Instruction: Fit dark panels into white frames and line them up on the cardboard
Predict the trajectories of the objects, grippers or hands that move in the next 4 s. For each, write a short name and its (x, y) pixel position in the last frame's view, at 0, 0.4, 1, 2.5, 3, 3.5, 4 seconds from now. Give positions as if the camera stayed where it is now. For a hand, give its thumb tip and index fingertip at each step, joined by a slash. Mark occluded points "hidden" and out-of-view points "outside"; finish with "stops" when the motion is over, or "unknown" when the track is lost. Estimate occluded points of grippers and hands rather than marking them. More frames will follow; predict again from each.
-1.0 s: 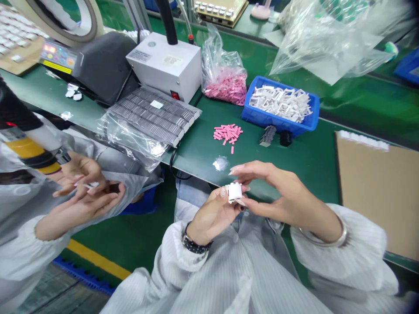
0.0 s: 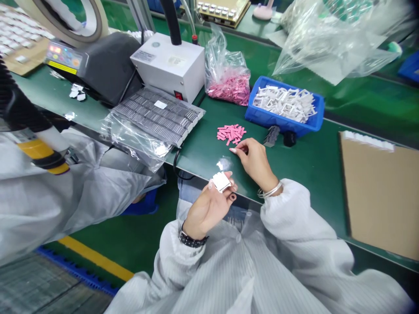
white frame with dark panel: (221, 181) (222, 180) (223, 181) (235, 190) (234, 186) (231, 184) (237, 189)
small pink strip: (233, 150) (233, 151) (232, 151) (245, 196) (244, 193) (240, 187) hidden
left hand: (213, 180)/(227, 175) (215, 176)/(226, 172) (218, 176)/(227, 175) (229, 187)/(238, 182) (228, 183)/(239, 179) (225, 175)/(238, 177) (233, 186)/(240, 181)
right hand: (236, 149)/(237, 152) (235, 150)/(236, 153) (234, 150)/(236, 153) (256, 195)/(246, 201) (252, 199)/(243, 197) (248, 200)/(238, 185) (244, 198)/(240, 191)

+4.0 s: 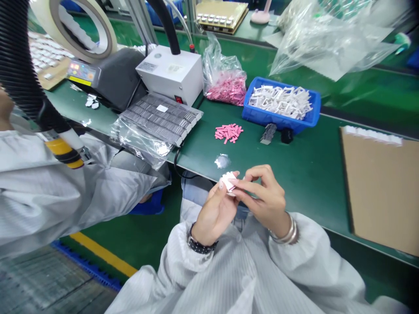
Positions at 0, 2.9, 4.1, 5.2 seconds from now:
white frame with dark panel: (228, 181) (138, 214) (181, 168) (194, 166)
piece of clear tape: hidden hidden (179, 167) (197, 165)
left hand: (224, 179)/(233, 175) (130, 213)/(138, 206) (174, 164)/(183, 158) (186, 164)/(195, 159)
right hand: (235, 190)/(229, 183) (78, 100)/(83, 107) (178, 171)/(187, 175) (195, 166)/(203, 170)

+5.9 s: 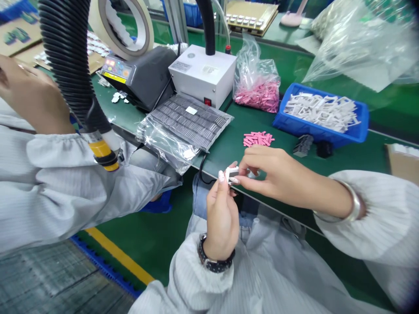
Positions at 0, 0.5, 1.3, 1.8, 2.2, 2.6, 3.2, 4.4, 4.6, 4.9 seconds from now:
white frame with dark panel: (232, 175) (232, 175) (235, 172) (231, 168) (230, 166) (230, 164) (226, 168) (241, 179) (248, 175) (259, 175)
small pink strip: hidden hidden hidden hidden hidden hidden hidden (240, 176) (255, 174) (266, 170)
piece of clear tape: (238, 176) (239, 177) (251, 143) (245, 137) (239, 143) (239, 140) (247, 143) (260, 146) (261, 147) (274, 131)
left hand: (220, 172)/(234, 164) (220, 171)/(236, 166) (230, 171)/(243, 164) (224, 167)/(231, 164) (224, 166)/(230, 166) (223, 163)/(230, 156) (217, 163)/(227, 159) (240, 195)/(242, 183) (251, 189)/(253, 182) (261, 183)/(270, 159)
right hand: (238, 177)/(245, 181) (239, 178)/(247, 183) (239, 182)/(256, 146) (235, 177)/(250, 142) (234, 174)/(244, 143) (234, 171)/(239, 144) (256, 150)/(259, 157) unknown

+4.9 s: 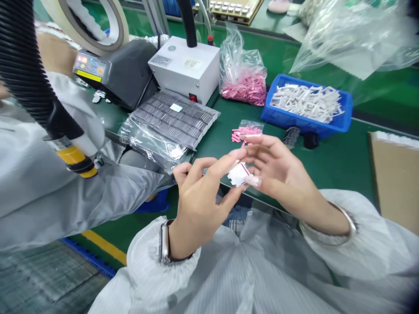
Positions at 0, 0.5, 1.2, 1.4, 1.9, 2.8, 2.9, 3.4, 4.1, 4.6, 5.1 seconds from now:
white frame with dark panel: (239, 174) (252, 177) (241, 169) (240, 167) (232, 161) (237, 162) (237, 162) (230, 162) (193, 173) (183, 185) (167, 198)
small pink strip: (245, 168) (259, 175) (246, 166) (243, 164) hidden hidden hidden hidden hidden hidden hidden
piece of clear tape: (251, 128) (244, 135) (277, 115) (277, 115) (241, 162) (245, 158) (246, 158) (247, 163) (237, 164) hidden hidden
left hand: (242, 181)/(247, 157) (244, 181)/(262, 163) (241, 181)/(256, 166) (236, 176)/(249, 162) (222, 157)/(234, 155) (228, 160)/(239, 156) (228, 160)/(239, 156) (222, 161)/(232, 156) (188, 175)/(194, 169) (178, 187)/(182, 179) (165, 199)/(166, 189)
right hand: (245, 180)/(247, 143) (242, 187)/(245, 147) (274, 149)/(277, 125) (281, 141)/(275, 130) (242, 168)/(248, 173) (246, 160)/(249, 167) (247, 159)/(249, 167) (251, 156)/(254, 169) (238, 163)/(246, 163) (97, 109)/(99, 119) unknown

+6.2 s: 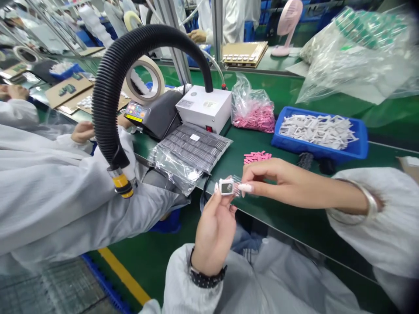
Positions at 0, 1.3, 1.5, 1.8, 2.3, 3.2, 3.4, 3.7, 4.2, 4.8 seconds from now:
white frame with dark panel: (227, 187) (239, 187) (239, 186) (240, 186) (239, 186) (249, 188) (252, 189) (255, 188) (270, 192) outside
piece of clear tape: (237, 186) (244, 187) (245, 186) (246, 185) (244, 186) hidden hidden hidden hidden hidden
left hand: (218, 186)/(225, 179) (231, 186)/(239, 181) (232, 187)/(238, 181) (232, 186)/(239, 179) (231, 185)/(239, 177) (241, 186)/(251, 181) (242, 188)/(252, 180) (246, 189)/(254, 178) (259, 189)/(268, 184) (416, 199)/outside
right hand: (239, 189)/(247, 197) (244, 187)/(252, 193) (244, 186)/(253, 194) (243, 186)/(256, 195) (243, 187)/(262, 191) (254, 179)/(249, 182) (252, 181)/(250, 184) (250, 195)/(249, 194) (265, 189)/(268, 199) outside/(414, 206)

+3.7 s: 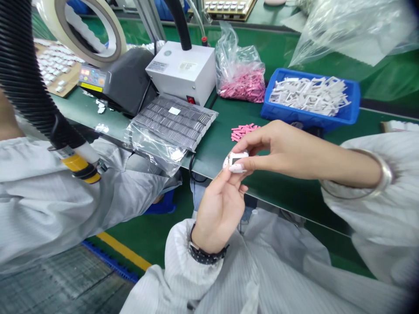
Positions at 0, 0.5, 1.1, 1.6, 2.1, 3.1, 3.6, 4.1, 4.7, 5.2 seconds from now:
white frame with dark panel: (238, 161) (253, 164) (408, 166) outside outside outside stops
brown cardboard sheet: (401, 128) (401, 128) (401, 128) (401, 128) (401, 128) outside outside stops
left hand: (230, 164)/(238, 151) (244, 163)/(253, 156) (404, 156)/outside outside (398, 210)/(379, 212) (374, 242)/(403, 221) (349, 242)/(354, 218) (326, 218)/(337, 204) (298, 192)/(301, 174) (337, 203)/(333, 222)
right hand: (232, 169)/(232, 169) (249, 161)/(252, 172) outside/(401, 164) outside outside outside/(404, 107) (312, 133)/(312, 135) (318, 143)/(316, 130) (332, 143)/(331, 133) (336, 212)/(332, 201)

